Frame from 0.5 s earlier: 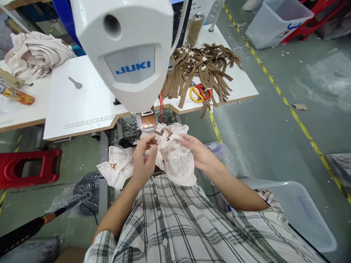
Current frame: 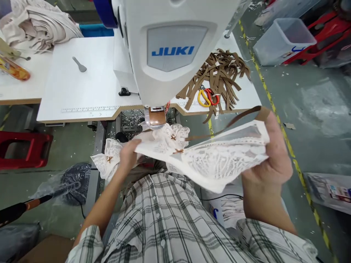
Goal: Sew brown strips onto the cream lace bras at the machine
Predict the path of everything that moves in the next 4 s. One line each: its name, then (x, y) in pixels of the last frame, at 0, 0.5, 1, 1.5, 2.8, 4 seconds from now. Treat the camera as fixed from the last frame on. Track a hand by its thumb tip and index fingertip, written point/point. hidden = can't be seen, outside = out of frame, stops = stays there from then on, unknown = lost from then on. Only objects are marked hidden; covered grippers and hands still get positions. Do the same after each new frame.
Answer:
cream lace bra: (206, 155) (167, 139) (162, 139) stops
cream lace bra: (109, 160) (109, 160) (109, 160) (102, 162) (182, 150) (164, 131)
brown fabric strip: hidden hidden hidden hidden (219, 73) (174, 109)
left hand: (139, 145)/(142, 141) (150, 148)/(152, 137) (136, 156)/(135, 151) (110, 167)/(112, 174) (172, 140)/(169, 133) (156, 119)/(160, 112)
right hand: (268, 141)/(260, 112) (179, 132)/(182, 122) (144, 143)/(146, 131) (139, 155)/(139, 137) (221, 69)/(222, 73) (176, 101)/(174, 106)

